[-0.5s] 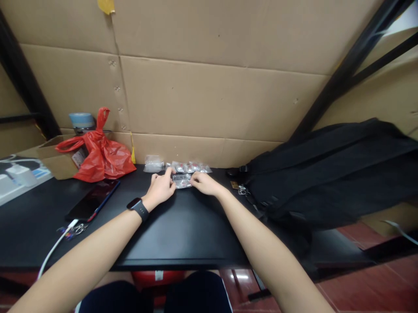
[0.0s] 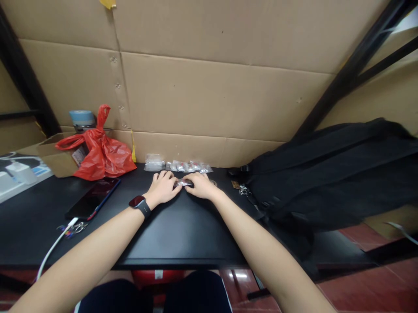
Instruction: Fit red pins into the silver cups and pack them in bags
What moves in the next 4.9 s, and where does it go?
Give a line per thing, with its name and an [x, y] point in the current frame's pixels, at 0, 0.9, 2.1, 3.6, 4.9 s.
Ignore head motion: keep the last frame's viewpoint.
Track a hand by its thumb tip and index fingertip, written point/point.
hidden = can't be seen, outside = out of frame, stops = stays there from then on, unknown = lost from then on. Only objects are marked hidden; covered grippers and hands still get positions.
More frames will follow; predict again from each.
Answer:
small clear plastic bag: [184, 183] [190, 169] [189, 167] hidden hidden
silver cups with red pins: [185, 183] [192, 169] hidden hidden hidden
silver cup: hidden hidden hidden [189, 182] [175, 170]
left hand: [181, 186]/[179, 184] [171, 178]/[171, 181] [161, 181]/[169, 182] [168, 190]/[168, 191] [174, 177]/[174, 171]
right hand: [186, 188]/[183, 182] [195, 174]/[197, 166] [187, 168]/[188, 167] [191, 189]/[189, 181] [177, 178]/[179, 176]

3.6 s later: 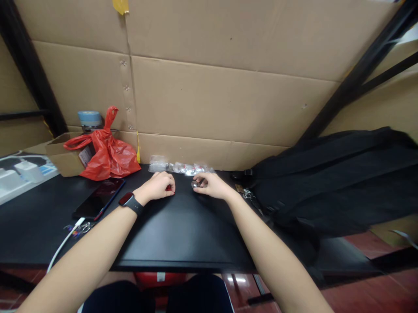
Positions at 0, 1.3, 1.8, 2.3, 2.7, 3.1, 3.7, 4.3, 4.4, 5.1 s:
silver cup: [195, 184] [183, 172] [186, 179] [186, 186] [190, 191] stops
red pin: hidden [180, 174] [182, 181] [186, 184] [192, 187] [191, 187] [191, 187] hidden hidden hidden
silver cup: hidden hidden hidden hidden hidden [209, 188] [196, 179] [184, 174] [185, 173] [188, 184]
red pin: hidden hidden hidden hidden hidden [165, 186] [173, 176] [182, 175] [182, 174] [188, 182]
left hand: [173, 192]/[173, 193] [180, 179]/[180, 173] [178, 181]/[182, 170] [188, 191]/[188, 186] [164, 180]/[169, 180] [167, 185]/[167, 186] [175, 178]/[174, 178] [184, 174]/[185, 176] [184, 174]/[184, 176] [188, 183]/[187, 183]
right hand: [196, 191]/[194, 183] [184, 180]/[185, 178] [188, 183]/[188, 185] [190, 185]/[191, 187] [194, 186]/[196, 190] [209, 192]/[207, 185] [196, 185]/[195, 176] [182, 182]/[186, 175] [183, 180]/[186, 176] [189, 179]/[190, 184]

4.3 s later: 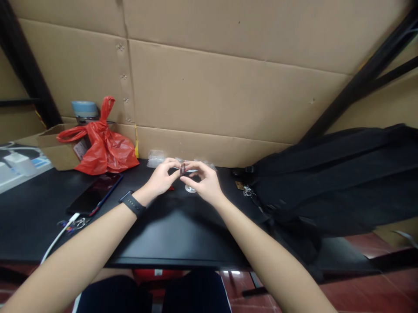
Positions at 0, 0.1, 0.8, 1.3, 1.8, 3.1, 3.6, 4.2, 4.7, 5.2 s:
silver cup: [190, 188] [190, 188] [190, 188] [190, 188] [191, 189] [190, 176] [192, 177] [192, 175] [191, 176] [195, 172]
red pin: hidden hidden hidden hidden [190, 184] [182, 177] [184, 177] [185, 177] [185, 177] [187, 175]
silver cup: [184, 170] [184, 169] [188, 180] [184, 192] [184, 195] [188, 176] [189, 177] [190, 175] [189, 176] [193, 172]
red pin: [181, 170] [182, 170] [188, 178] [186, 185] [186, 191] hidden hidden hidden hidden hidden
left hand: [184, 170]/[185, 171] [184, 169]/[184, 171] [187, 179]/[186, 179] [186, 184]/[186, 184] [186, 195]/[186, 196] [166, 173]/[166, 175] [157, 174]/[160, 171] [158, 175]/[161, 170] [162, 176]/[165, 170] [158, 168]/[164, 154]
right hand: [182, 178]/[185, 170] [183, 176]/[186, 171] [189, 175]/[189, 180] [189, 177]/[190, 183] [193, 187]/[189, 186] [185, 180]/[185, 172] [187, 180]/[187, 171] [188, 179]/[188, 170] stops

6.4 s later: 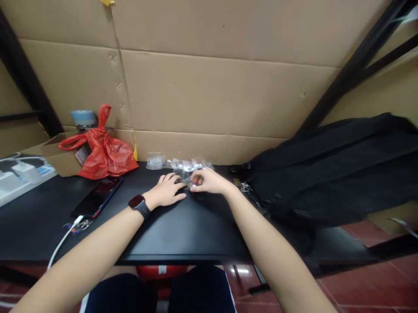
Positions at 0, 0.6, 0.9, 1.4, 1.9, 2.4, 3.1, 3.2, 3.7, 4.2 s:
silver cup: [196, 182] [191, 184] [187, 182] [185, 181] [184, 177] [184, 181] [181, 179] [182, 179] [180, 179] [175, 181]
silver cup: [194, 182] [189, 185] [185, 183] [183, 182] [182, 177] [182, 181] [180, 179] [181, 179] [179, 179] [173, 181]
small clear plastic bag: [185, 181] [182, 181] [181, 181] [183, 180] [183, 177] [182, 181] [181, 179] [182, 179] [180, 179] [174, 179]
left hand: [186, 196]/[187, 187] [183, 202]/[190, 195] [182, 202]/[190, 196] [181, 192]/[183, 189] [178, 183]/[182, 173] [181, 185]/[180, 181] [172, 179]/[175, 182] [173, 180]/[174, 184] [172, 177]/[171, 183] [170, 175]/[169, 179]
right hand: [192, 192]/[192, 184] [191, 191]/[190, 184] [187, 187]/[186, 181] [186, 191]/[185, 184] [189, 180]/[184, 172] [186, 187]/[182, 181] [187, 180]/[189, 171] [187, 180]/[190, 172] [185, 180]/[186, 175] [180, 187]/[175, 184]

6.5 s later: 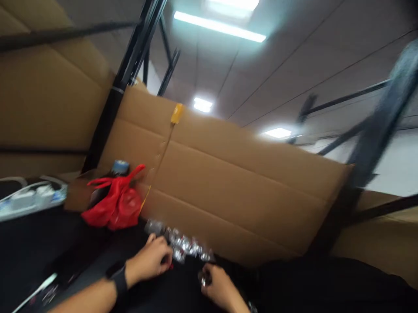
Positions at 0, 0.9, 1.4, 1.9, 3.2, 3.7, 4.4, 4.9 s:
silver cup: [204, 278] hidden hidden [205, 265] [201, 275] [200, 277] [202, 276] [196, 260]

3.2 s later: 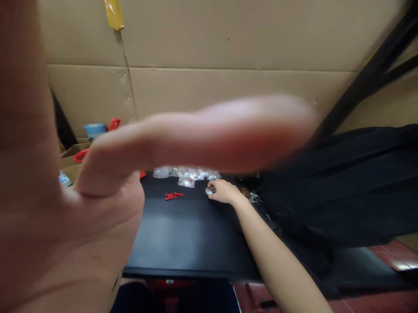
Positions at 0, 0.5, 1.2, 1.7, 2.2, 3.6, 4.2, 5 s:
silver cup: [210, 190] [209, 192] [210, 191] [201, 184] [189, 184] [187, 191] [194, 198] [194, 198]
red pin: hidden hidden hidden hidden [184, 184] [189, 190] [196, 194] [196, 194]
right hand: [210, 197]/[209, 189] [210, 196]/[208, 189] [211, 195]/[209, 188] [200, 191]/[198, 183] [188, 191]/[190, 183] [192, 187]/[192, 190] [211, 195]/[209, 190] [210, 194]/[206, 185]

